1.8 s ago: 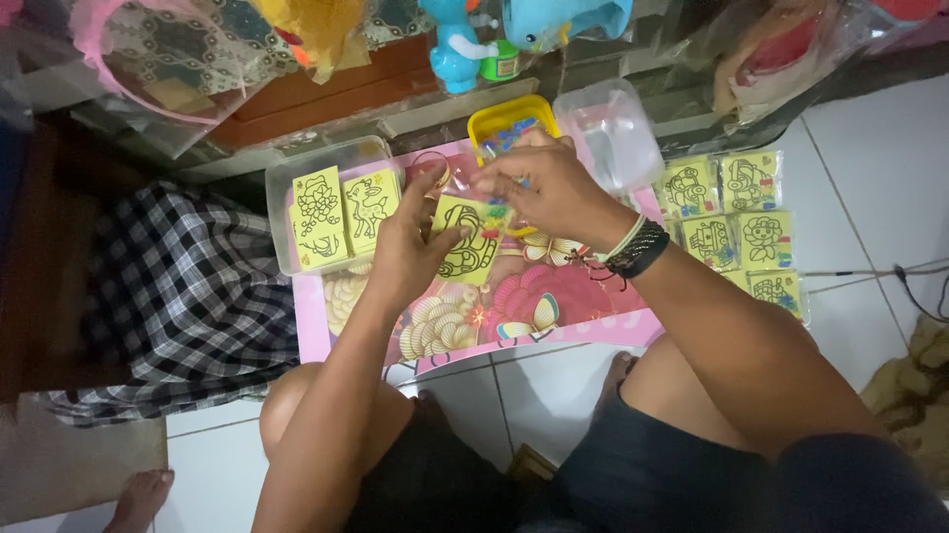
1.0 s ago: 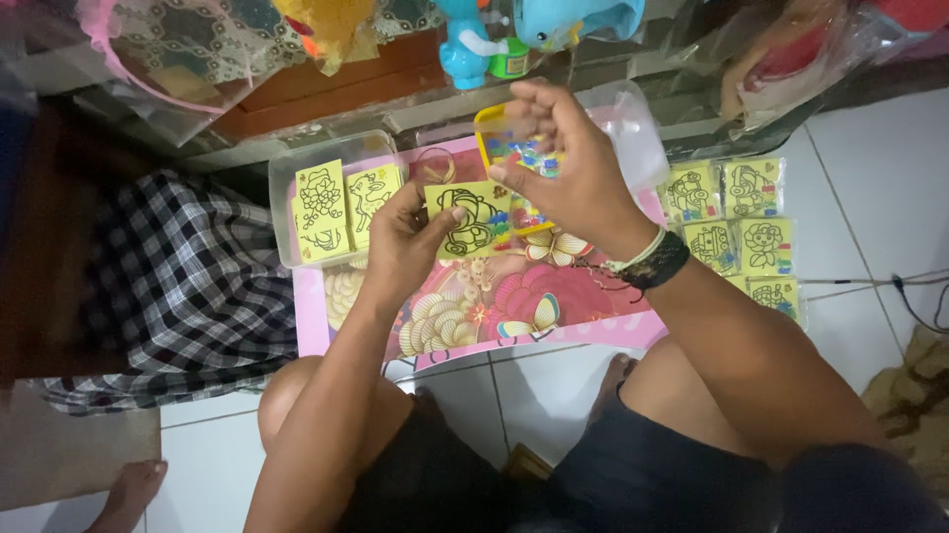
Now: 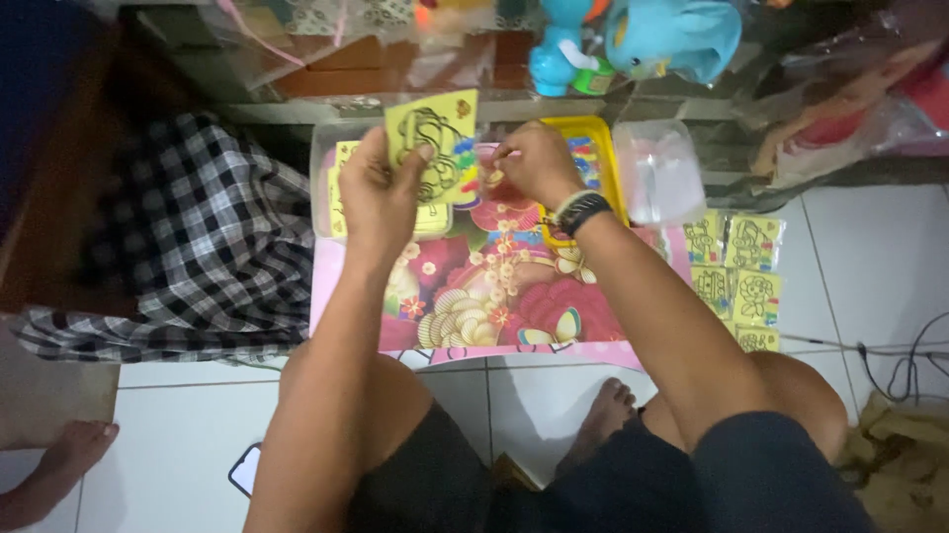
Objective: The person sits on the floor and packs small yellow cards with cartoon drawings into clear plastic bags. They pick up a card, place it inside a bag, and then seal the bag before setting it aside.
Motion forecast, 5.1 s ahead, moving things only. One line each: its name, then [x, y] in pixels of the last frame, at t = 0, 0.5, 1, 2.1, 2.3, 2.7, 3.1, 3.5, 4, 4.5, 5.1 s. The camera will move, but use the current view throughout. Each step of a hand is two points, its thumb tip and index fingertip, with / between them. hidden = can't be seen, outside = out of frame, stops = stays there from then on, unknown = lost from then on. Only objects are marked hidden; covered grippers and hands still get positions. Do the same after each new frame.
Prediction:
yellow car card in clear bag: [434, 148] [423, 139] [456, 152] [512, 220] [532, 225] [541, 239] [549, 235] [551, 237] [542, 222] [541, 232] [526, 224]
small wooden stick: hidden hidden [560, 124] [613, 181] [580, 205] [575, 212] hidden hidden hidden hidden hidden
left hand: [439, 145]/[427, 142] [411, 138]/[411, 127] [442, 153]/[442, 135] [497, 227]/[490, 220] [501, 234]/[498, 225] [522, 245]/[521, 236] [542, 236]/[540, 228] [537, 224]/[533, 236] [510, 210]/[517, 216] [523, 196]/[496, 117] [511, 202]/[519, 172]
right hand: [501, 161]/[498, 158] [492, 176]/[502, 160] [552, 128]/[553, 118] [618, 176]/[622, 174] [591, 200]/[590, 197] [581, 202]/[579, 197] [578, 212]/[580, 194] [582, 209]/[576, 209] [587, 184]/[586, 172] [573, 191]/[568, 204] [572, 195]/[586, 141]

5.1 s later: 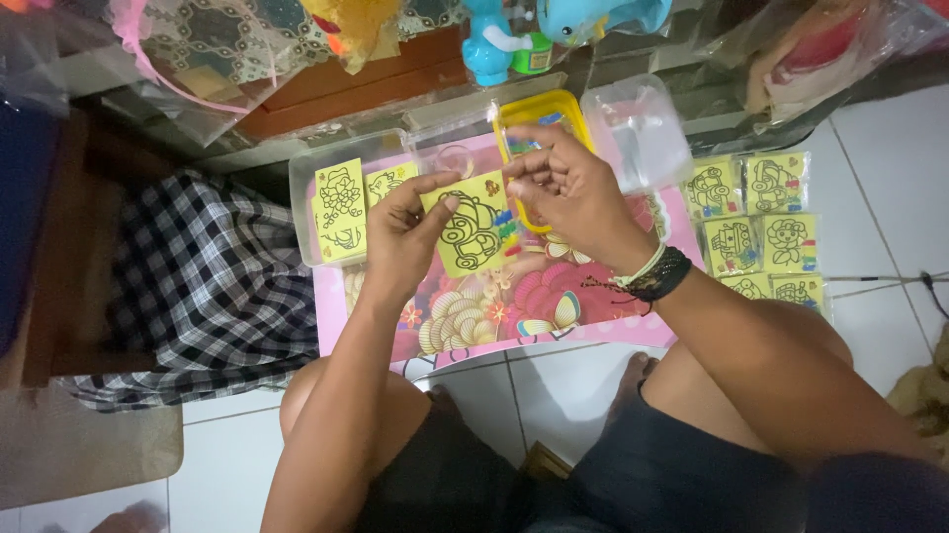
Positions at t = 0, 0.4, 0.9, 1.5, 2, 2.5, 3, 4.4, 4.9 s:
yellow car card in clear bag: [473, 224] [482, 226] [473, 230] [484, 220] [480, 201] [618, 129] [816, 223] [799, 297] [799, 297]
left hand: [457, 204]/[456, 174] [475, 211]/[467, 174] [466, 222]/[464, 199] [451, 219]/[450, 214] [441, 190]/[441, 190] [501, 188]/[497, 184] [382, 212]/[384, 206] unknown
right hand: [512, 187]/[514, 129] [512, 195]/[503, 167] [509, 203]/[504, 186] [520, 181]/[520, 179] [508, 201]/[509, 190] [657, 123]/[678, 127] [840, 226]/[846, 233] [805, 315]/[829, 339] [717, 114]/[714, 105]

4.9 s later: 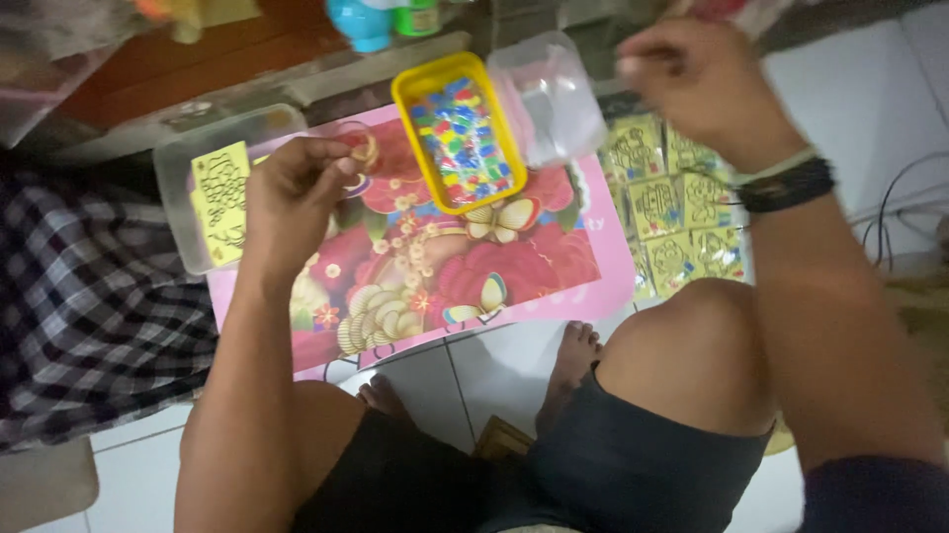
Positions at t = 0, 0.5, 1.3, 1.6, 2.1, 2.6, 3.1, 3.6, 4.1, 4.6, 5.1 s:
clear plastic bag: hidden [534, 104] [541, 103] [537, 106] [537, 115] [506, 85] [413, 187] [427, 233] [415, 223] [427, 241] [422, 275]
left hand: [350, 158]/[349, 157] [255, 186]/[255, 184] [336, 188]/[336, 183] [356, 195]/[354, 189] [348, 192]/[347, 182] [372, 196]/[345, 157] [412, 228]/[412, 205] [431, 220]/[436, 208] [419, 210]/[412, 208] [418, 214]/[415, 213] [417, 230]/[450, 188]
right hand: [624, 67]/[621, 57] [566, 58]/[545, 61] [555, 90]/[557, 76] [533, 87]/[548, 95] [551, 118]/[539, 123] [519, 94]/[530, 107] [439, 164]/[439, 153] [426, 189]/[419, 177] [429, 191]/[424, 158] [442, 213]/[441, 207] [453, 210]/[437, 220]

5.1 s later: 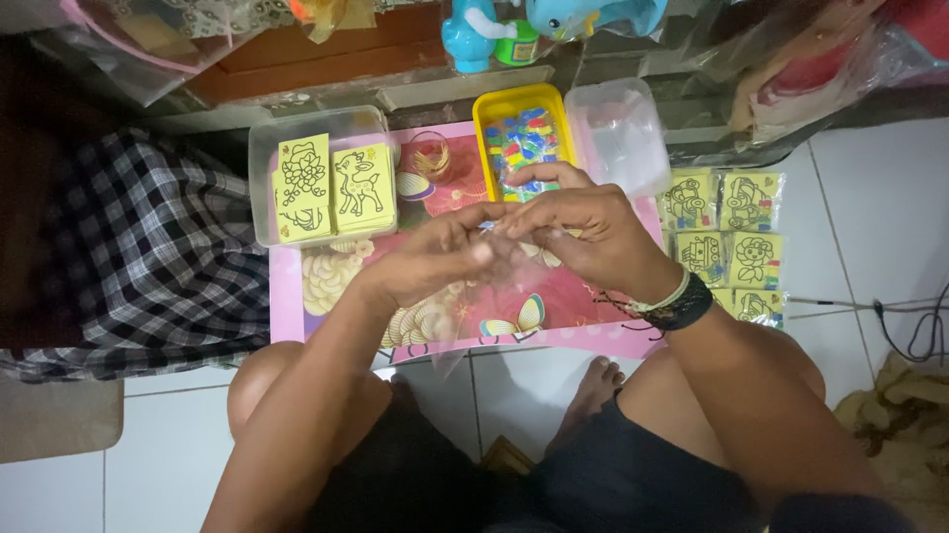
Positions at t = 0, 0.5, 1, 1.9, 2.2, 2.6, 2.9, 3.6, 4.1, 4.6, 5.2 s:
yellow flower vase card: [304, 167] [304, 167] [304, 167] [323, 167] [301, 145] [406, 147] [459, 168] [478, 209] [458, 231] [454, 255] [425, 228]
clear plastic bag: [482, 284] [495, 251] [452, 284] [221, 271] [232, 253] [379, 242] [426, 253] [469, 236] [456, 235] [455, 240] [429, 207]
left hand: [487, 242]/[518, 208] [498, 249]/[486, 151] [445, 270]/[447, 260] [212, 273]/[208, 263] [223, 260]/[221, 253] [376, 253]/[373, 243] [424, 242]/[424, 230] [454, 231]/[440, 179] [465, 253]/[459, 221] [467, 265]/[459, 201] [429, 229]/[412, 201]
right hand: [523, 229]/[508, 235] [524, 237]/[521, 235] [466, 257]/[468, 257] [334, 149]/[347, 127] [334, 126]/[342, 117] [461, 143]/[480, 138] [501, 168]/[513, 168] [512, 193]/[497, 174] [493, 204]/[490, 192] [481, 216]/[481, 215] [540, 159]/[536, 158]

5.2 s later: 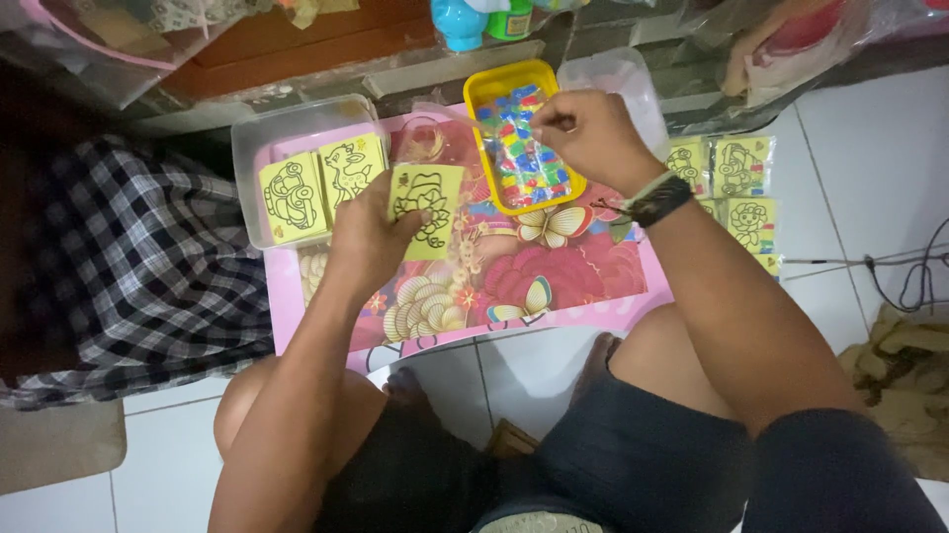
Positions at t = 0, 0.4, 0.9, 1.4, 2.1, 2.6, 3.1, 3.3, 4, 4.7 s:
yellow flower vase card: [423, 210] [408, 203] [414, 199] [440, 213] [462, 236] [462, 237] [460, 231] [461, 230] [356, 174] [329, 168]
clear plastic bag: [424, 190] [410, 182] [415, 180] [445, 199] [466, 229] [464, 225] [461, 219] [461, 215] [352, 156] [319, 139]
strip of colorful paint packets: hidden [512, 144] [562, 112] [524, 164] [494, 203] [481, 216] [471, 228] [471, 249] [380, 208] [356, 198]
left hand: [427, 212]/[406, 184] [417, 213]/[389, 179] [419, 208]/[397, 179] [433, 225]/[424, 184] [457, 252]/[458, 203] [463, 247]/[456, 223] [465, 236]/[467, 211] [465, 236]/[468, 208] [358, 180]/[359, 171] [330, 177]/[315, 150]
right hand: [534, 132]/[530, 131] [513, 157]/[525, 139] [552, 120]/[542, 106] [518, 167]/[507, 162] [502, 211]/[484, 200] [484, 190]/[478, 183] [487, 193]/[495, 199] [482, 198]/[494, 202] [538, 125]/[534, 126] [437, 131]/[431, 132]

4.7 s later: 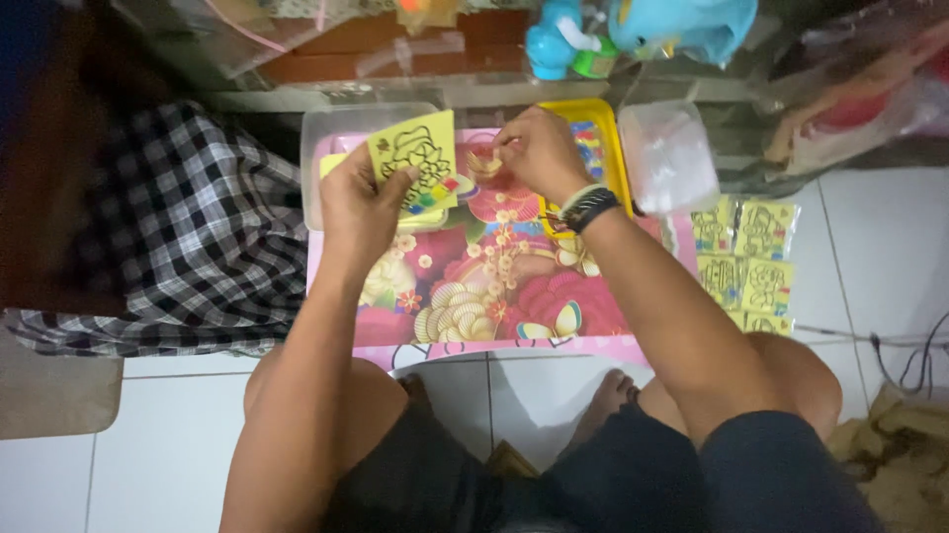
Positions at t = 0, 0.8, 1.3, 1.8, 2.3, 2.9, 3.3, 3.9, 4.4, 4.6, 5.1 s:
yellow flower vase card: [414, 164] [419, 159] [431, 162] [484, 201] [485, 211] [497, 228] [518, 244] [511, 234] [518, 235] stops
clear plastic bag: [411, 136] [423, 127] [436, 130] [491, 186] [491, 200] [504, 214] [522, 230] [514, 217] [520, 217] [518, 217] [525, 223]
strip of colorful paint packets: [432, 195] [428, 191] [437, 196] [485, 226] [488, 232] hidden hidden [512, 262] [522, 265] stops
small wooden stick: hidden hidden [505, 145] [552, 204] [560, 176] [553, 208] [542, 226] hidden hidden hidden hidden
left hand: [413, 172]/[404, 145] [412, 165]/[404, 150] [425, 169]/[419, 156] [463, 212]/[462, 194] [470, 219]/[466, 194] [474, 234]/[482, 211] [495, 253]/[503, 230] [512, 233]/[514, 222] [516, 238]/[514, 225] [513, 240]/[511, 226] [515, 241]/[518, 229]
right hand: [504, 148]/[499, 148] [493, 144]/[499, 138] [513, 148]/[515, 144] [580, 198]/[581, 195] [589, 188]/[594, 186] [583, 211]/[586, 211] [560, 226]/[565, 230] [579, 162]/[575, 164] [546, 198]/[536, 190] [547, 192]/[537, 189] [549, 203]/[550, 200]

